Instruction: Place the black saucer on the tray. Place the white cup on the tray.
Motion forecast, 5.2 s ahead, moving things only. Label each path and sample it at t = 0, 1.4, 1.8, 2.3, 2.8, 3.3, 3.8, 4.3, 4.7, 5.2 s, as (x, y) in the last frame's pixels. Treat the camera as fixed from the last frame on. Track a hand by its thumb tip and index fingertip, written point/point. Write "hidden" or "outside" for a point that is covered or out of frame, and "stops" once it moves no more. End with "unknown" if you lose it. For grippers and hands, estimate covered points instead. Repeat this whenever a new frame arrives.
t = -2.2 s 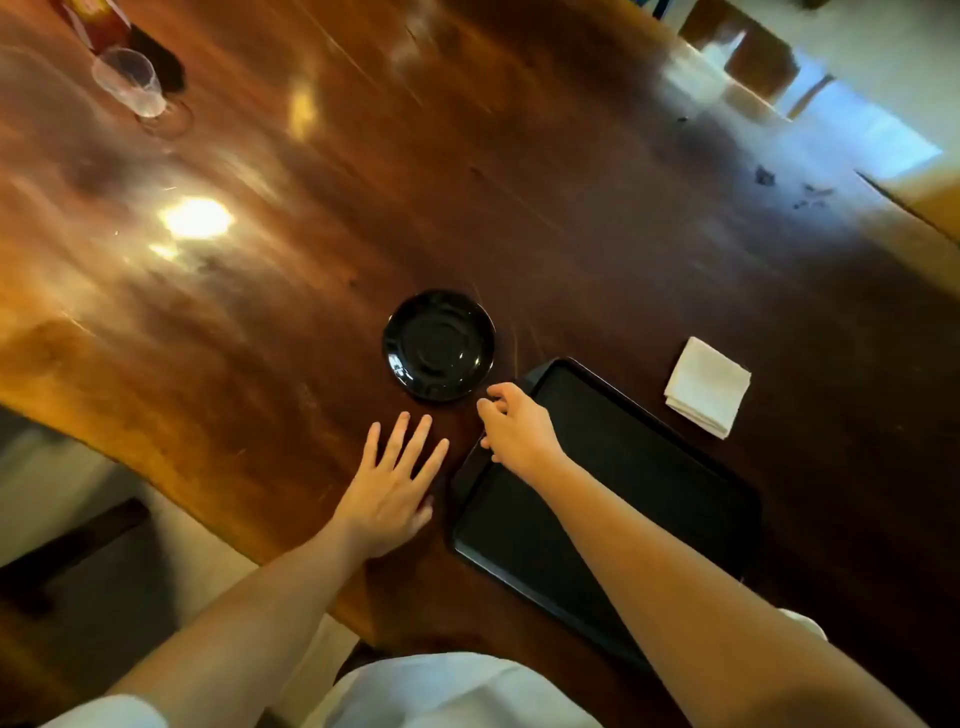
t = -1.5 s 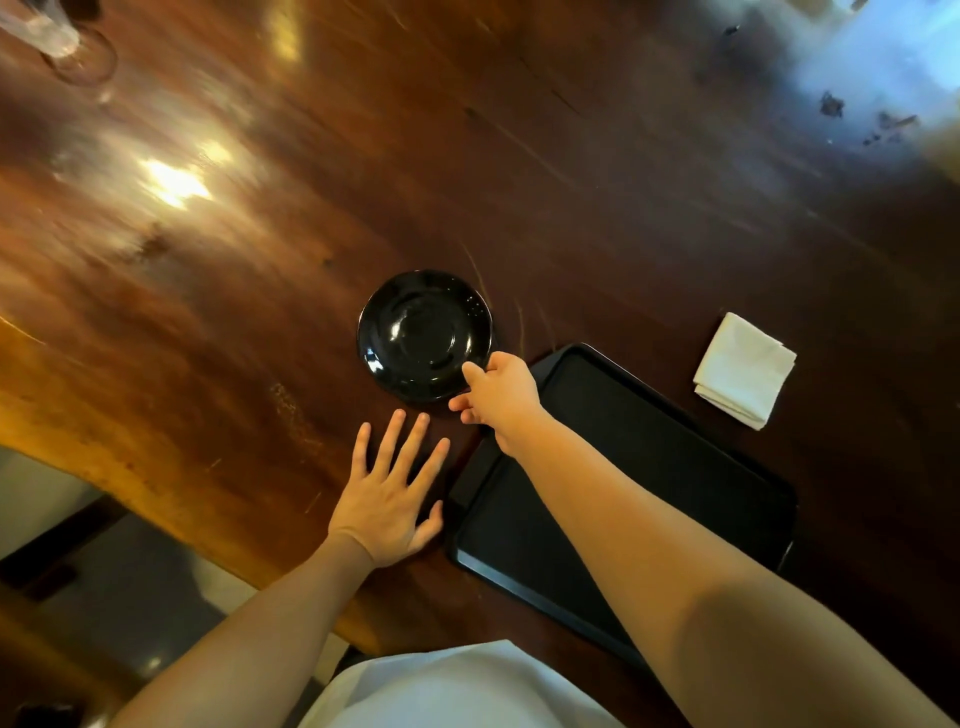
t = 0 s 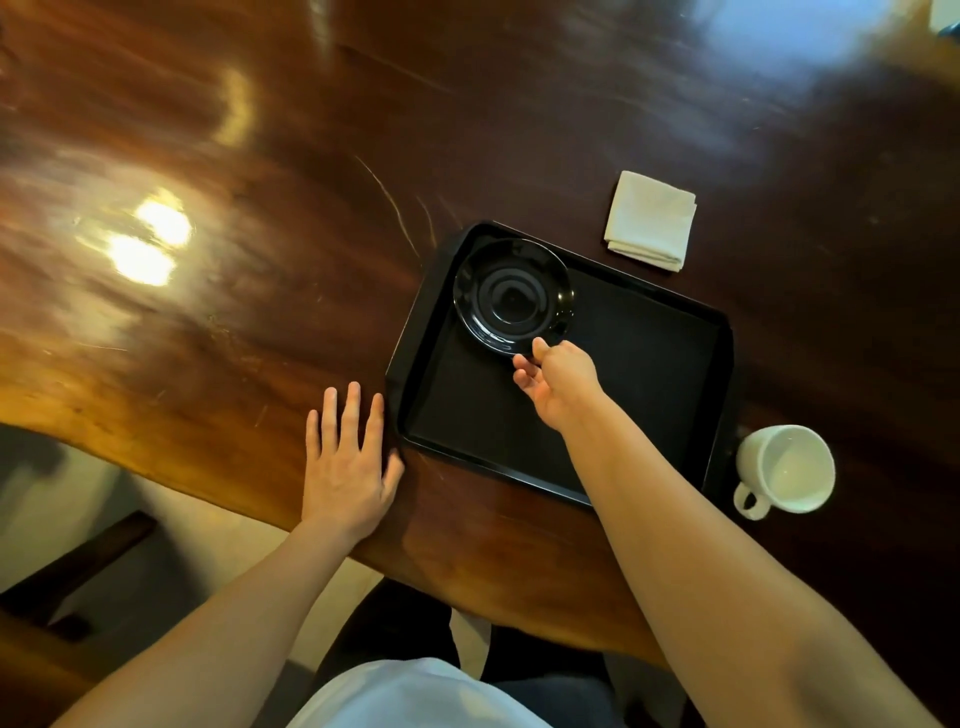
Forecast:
white cup: (787, 468) (787, 468) (787, 468) (784, 460) (796, 430) (746, 359) (686, 342) (676, 342) stops
left hand: (397, 448)/(372, 400) (490, 517)/(441, 470) (493, 511)/(438, 471) (493, 510)/(447, 469) (494, 510)/(447, 469) (496, 511)/(448, 469) (492, 510)/(447, 469) (496, 514)/(449, 471) (495, 514)/(447, 470) (498, 506)/(450, 469)
right hand: (534, 352)/(559, 344) (660, 476)/(648, 468) (753, 513)/(735, 516) (750, 497)/(735, 493) (772, 480)/(752, 472) (728, 414)/(710, 414) (673, 390)/(655, 395) (649, 400)/(641, 396) (699, 323)/(693, 315) (656, 228)/(680, 234)

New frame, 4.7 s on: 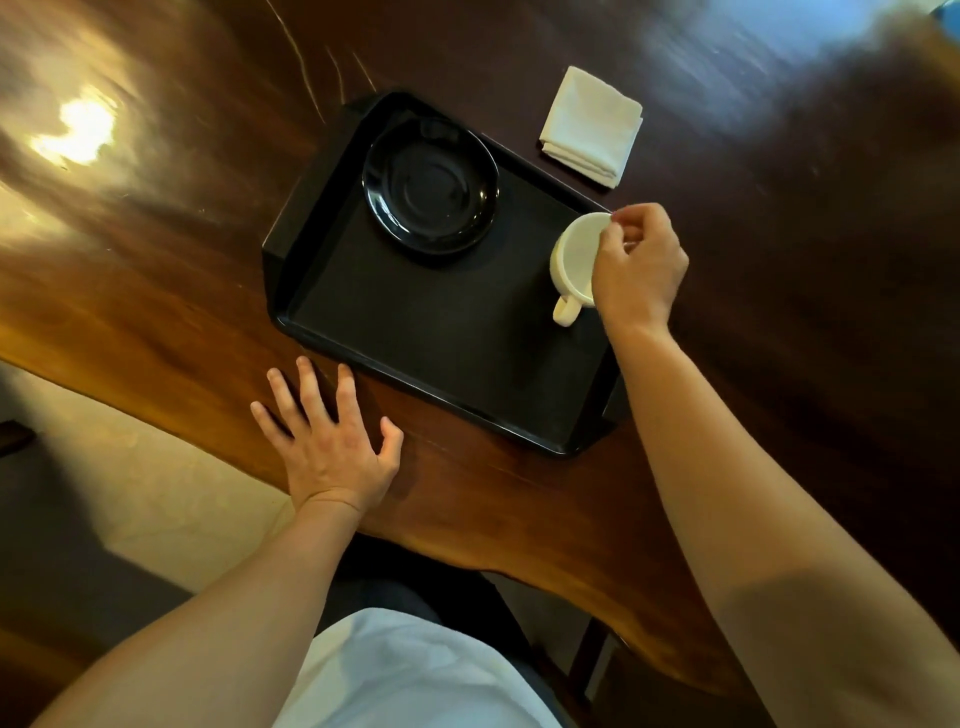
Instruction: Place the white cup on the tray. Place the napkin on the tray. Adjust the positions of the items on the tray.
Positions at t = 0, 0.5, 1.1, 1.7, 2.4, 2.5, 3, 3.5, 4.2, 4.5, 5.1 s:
white cup: (583, 260) (583, 260) (583, 260) (583, 260) (583, 260) (583, 260) (583, 260) (583, 260) (617, 251) (633, 250) (639, 254)
folded white napkin: (591, 126) (591, 126) (586, 130) (582, 112) (451, 343) (439, 343) (473, 341) (464, 348) stops
right hand: (617, 225)/(612, 217) (594, 133)/(620, 148) (570, 158)/(607, 154) (585, 151)/(604, 119) (484, 335)/(482, 317) (475, 347)/(476, 330) (518, 355)/(518, 339) (570, 347)/(566, 336) (581, 305)/(579, 303) (596, 301)/(597, 301) (624, 327)/(620, 322)

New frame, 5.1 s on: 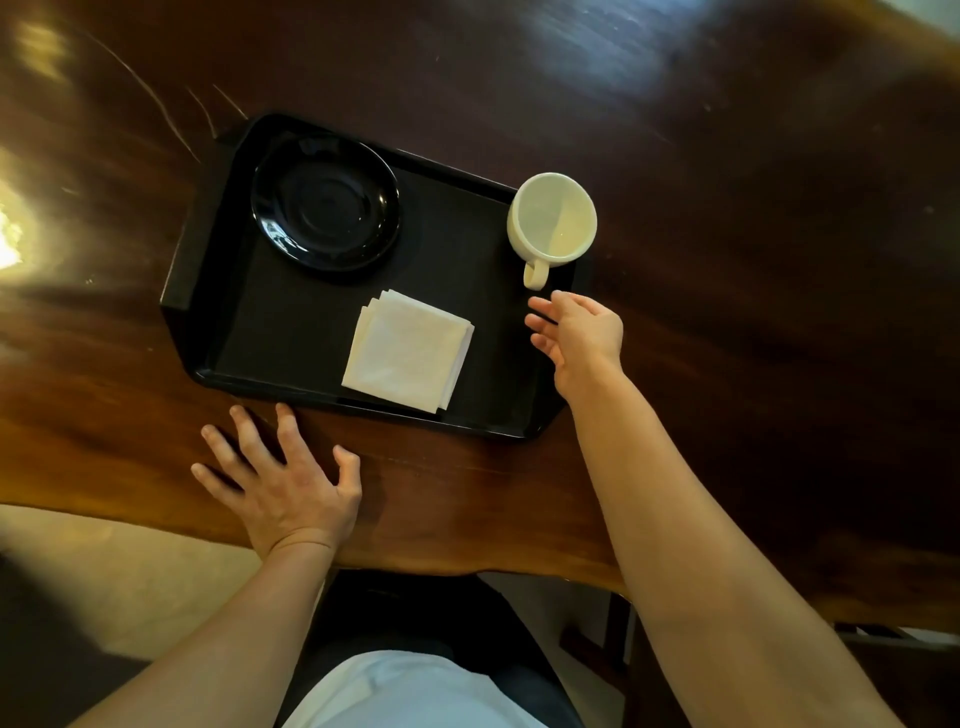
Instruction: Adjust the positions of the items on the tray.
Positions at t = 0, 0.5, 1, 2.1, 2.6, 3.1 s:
folded white napkin: (408, 351) (408, 351) (408, 351) (402, 343) (445, 302) (445, 301)
right hand: (553, 297)/(550, 293) (392, 280)/(385, 286) (371, 264)/(367, 265) (457, 329)/(457, 323) (499, 315)/(504, 311) (494, 323)/(508, 315)

